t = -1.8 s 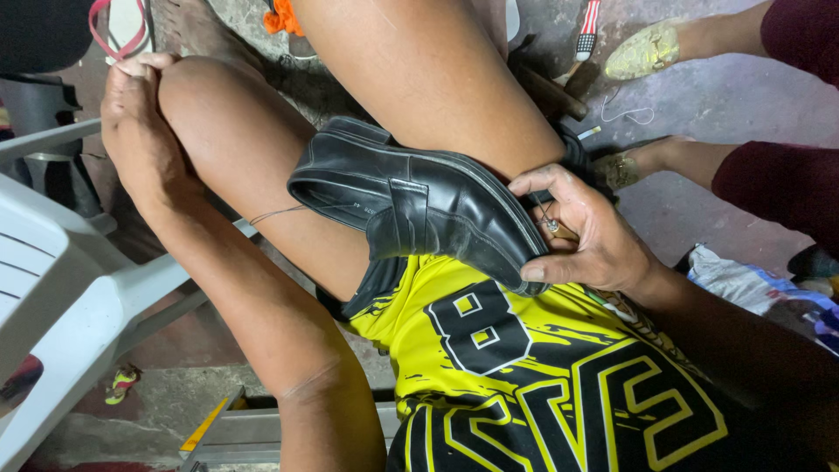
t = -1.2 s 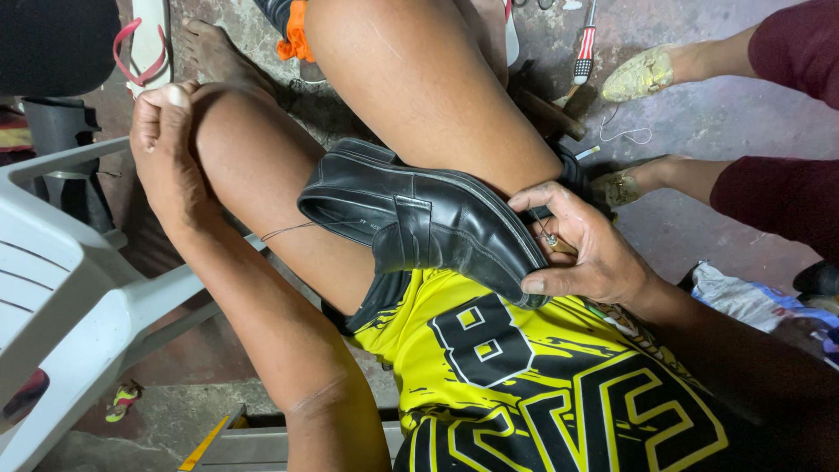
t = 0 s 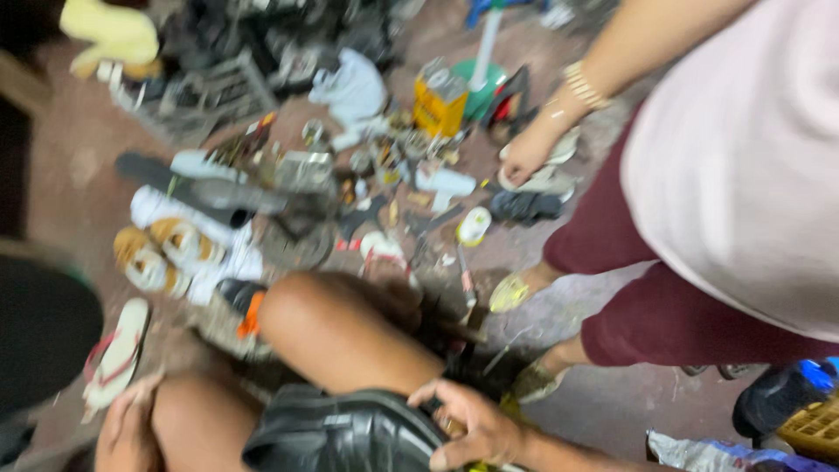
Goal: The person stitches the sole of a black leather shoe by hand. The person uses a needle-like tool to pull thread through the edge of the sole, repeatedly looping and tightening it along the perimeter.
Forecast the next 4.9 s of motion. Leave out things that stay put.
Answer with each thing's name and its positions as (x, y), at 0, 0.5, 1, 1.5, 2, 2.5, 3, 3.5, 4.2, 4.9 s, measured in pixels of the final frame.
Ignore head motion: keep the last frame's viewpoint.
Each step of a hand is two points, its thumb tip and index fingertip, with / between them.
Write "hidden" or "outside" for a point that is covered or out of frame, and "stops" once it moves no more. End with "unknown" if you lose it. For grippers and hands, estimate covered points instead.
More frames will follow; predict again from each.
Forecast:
black leather shoe: (351, 433) (357, 429) (361, 425) (366, 421) (383, 430) (379, 455) outside (373, 462) (376, 439) (361, 463)
wooden-handled stitching awl: (452, 426) (455, 420) (458, 415) (461, 410) (454, 387) (452, 407) (448, 435) (456, 424) (460, 418) (454, 433)
right hand: (437, 457)/(411, 402) (383, 334)/(372, 308) unknown

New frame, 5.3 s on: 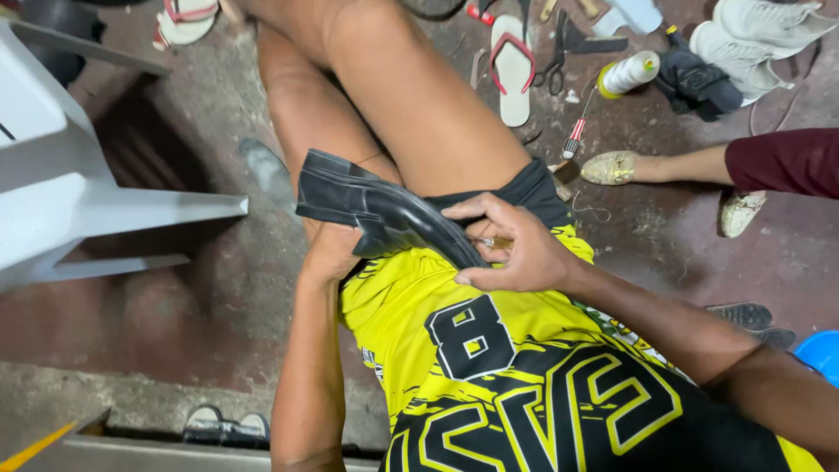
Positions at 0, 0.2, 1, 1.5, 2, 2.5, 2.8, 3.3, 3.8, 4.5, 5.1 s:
black leather shoe: (387, 214) (386, 218) (387, 197) (387, 205) (391, 202) (393, 204) (400, 210) (394, 196) (358, 219) (377, 218) (379, 214)
wooden-handled stitching awl: (493, 241) (493, 241) (498, 231) (518, 194) (542, 151) (469, 142) (462, 137) hidden hidden (401, 247) (403, 250)
left hand: (386, 224)/(387, 200) (381, 230)/(383, 206) (393, 224)/(400, 211) (387, 225)/(395, 209) (381, 228)/(396, 231) (393, 221)/(405, 211) (398, 225)/(403, 222) (429, 256)/(422, 203) (329, 257)/(333, 176) (355, 263)/(363, 191) (368, 262)/(374, 187)
right hand: (466, 283)/(447, 218) (468, 282)/(450, 219) (484, 270)/(468, 194) (513, 240)/(486, 189) (527, 165)/(523, 174) (455, 155)/(465, 164) (446, 153)/(462, 163) (453, 168)/(461, 179) (510, 132)/(498, 150) (428, 255)/(389, 240) (444, 255)/(398, 240)

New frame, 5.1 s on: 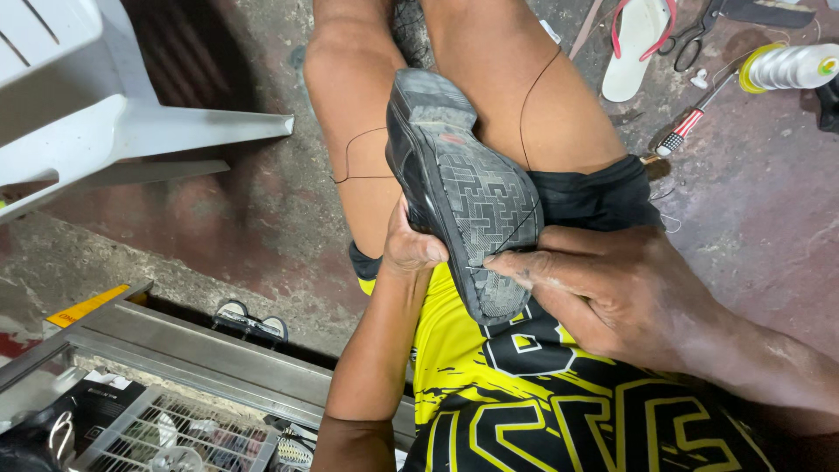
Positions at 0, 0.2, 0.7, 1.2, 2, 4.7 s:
black leather shoe: (461, 197) (465, 196) (470, 188) (472, 178) (466, 167) (515, 150)
wooden-handled stitching awl: (498, 267) (505, 268) (536, 255) (536, 248) (550, 228) hidden
left hand: (443, 253)/(458, 159) (448, 256)/(461, 164) (484, 277)/(470, 172) (509, 264)/(496, 193) (522, 245)/(502, 192) (581, 218)/(551, 215)
right hand: (542, 283)/(498, 258) (549, 283)/(505, 258) (565, 265)/(533, 240) (571, 255)/(542, 240) (595, 251)/(555, 225) (549, 193)/(531, 176)

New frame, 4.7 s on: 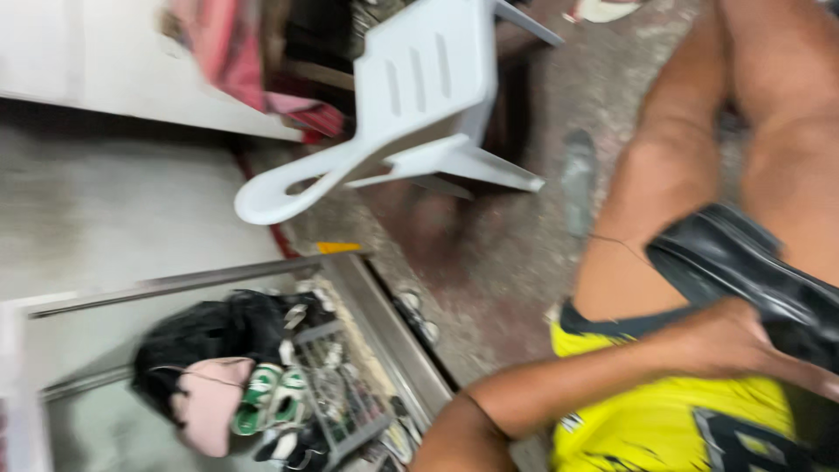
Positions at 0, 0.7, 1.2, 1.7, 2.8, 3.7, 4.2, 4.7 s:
black leather shoe: (754, 282) (728, 288) (721, 306) (737, 298) (693, 309) (700, 301) (701, 306) (697, 311)
black thread: (613, 241) (613, 241) (613, 241) (583, 231) (572, 234) (581, 230) (579, 230) (587, 228)
left hand: (827, 387)/(776, 367) (789, 379)/(772, 343) (539, 235)/(532, 225) (638, 301)/(634, 295) (672, 336)/(668, 334) (689, 338)/(710, 337) (674, 336)/(704, 332) (679, 340)/(701, 325)
right hand: (792, 342)/(773, 315) (824, 400)/outside outside outside outside outside outside outside

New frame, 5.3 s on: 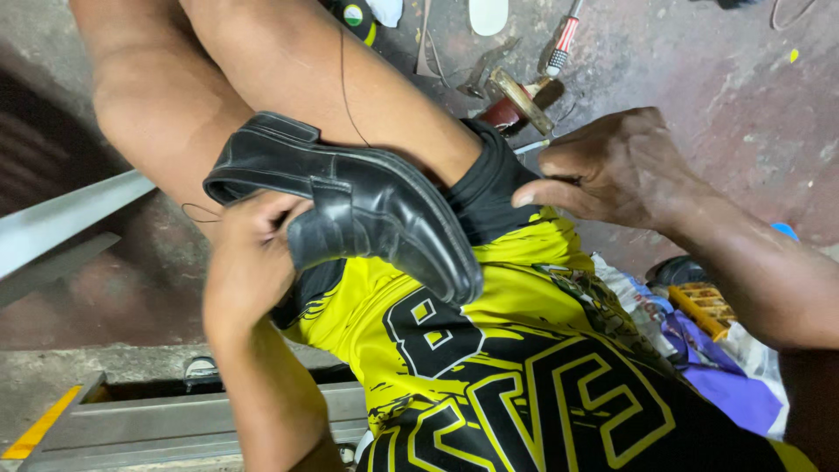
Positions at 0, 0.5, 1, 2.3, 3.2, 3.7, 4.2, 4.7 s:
black leather shoe: (351, 203) (315, 189) (333, 183) (318, 201) (311, 191) (329, 180) (364, 189) (371, 180)
wooden-handled stitching awl: (537, 146) (536, 150) (495, 202) (560, 193) hidden hidden (504, 217) (500, 201)
black thread: (199, 212) (211, 220) (446, 187) (489, 258) (446, 184) (460, 179) (201, 196) (349, 109)
left hand: (313, 208)/(312, 200) (485, 211)/(478, 185) (427, 237)/(433, 207) (430, 293)/(456, 225) (456, 282)/(419, 135) (471, 265)/(448, 117) (302, 220)/(316, 188) (242, 177)/(257, 198)
right hand: (520, 204)/(592, 176) (500, 210)/(543, 193) (464, 231)/(451, 203) (543, 235)/(538, 241) (649, 86)/(631, 107) (494, 250)/(471, 214) (481, 251)/(468, 180) (465, 242)/(462, 158)

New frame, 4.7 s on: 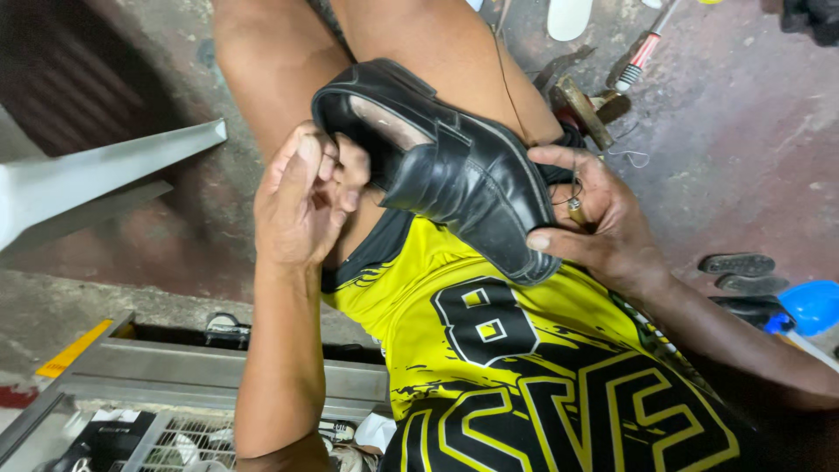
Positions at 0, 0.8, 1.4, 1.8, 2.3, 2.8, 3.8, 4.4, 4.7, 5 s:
black leather shoe: (443, 164) (435, 172) (435, 175) (429, 173) (433, 171) (428, 164) (422, 188) (400, 207) (400, 204) (403, 200)
wooden-handled stitching awl: (574, 205) (555, 219) (559, 225) (600, 207) (612, 183) (535, 215) (617, 149) (443, 295) (445, 290) (456, 275)
black thread: (505, 85) (284, 151) (536, 83) stops
left hand: (331, 141)/(341, 165) (230, 150)/(203, 155) (397, 207)/(409, 201) (398, 200)/(399, 202) (385, 203)/(409, 180) (421, 202)/(403, 202) (430, 263)/(411, 163) (378, 287)/(377, 170) (388, 287)/(384, 171) (405, 279)/(396, 173)
right hand: (531, 240)/(540, 156) (521, 251)/(517, 160) (527, 268)/(541, 149) (552, 271)/(548, 151) (584, 205)/(583, 214) (499, 225)/(524, 228) (614, 169)/(591, 168) (487, 298)/(442, 285) (486, 294)/(440, 283) (500, 287)/(456, 270)

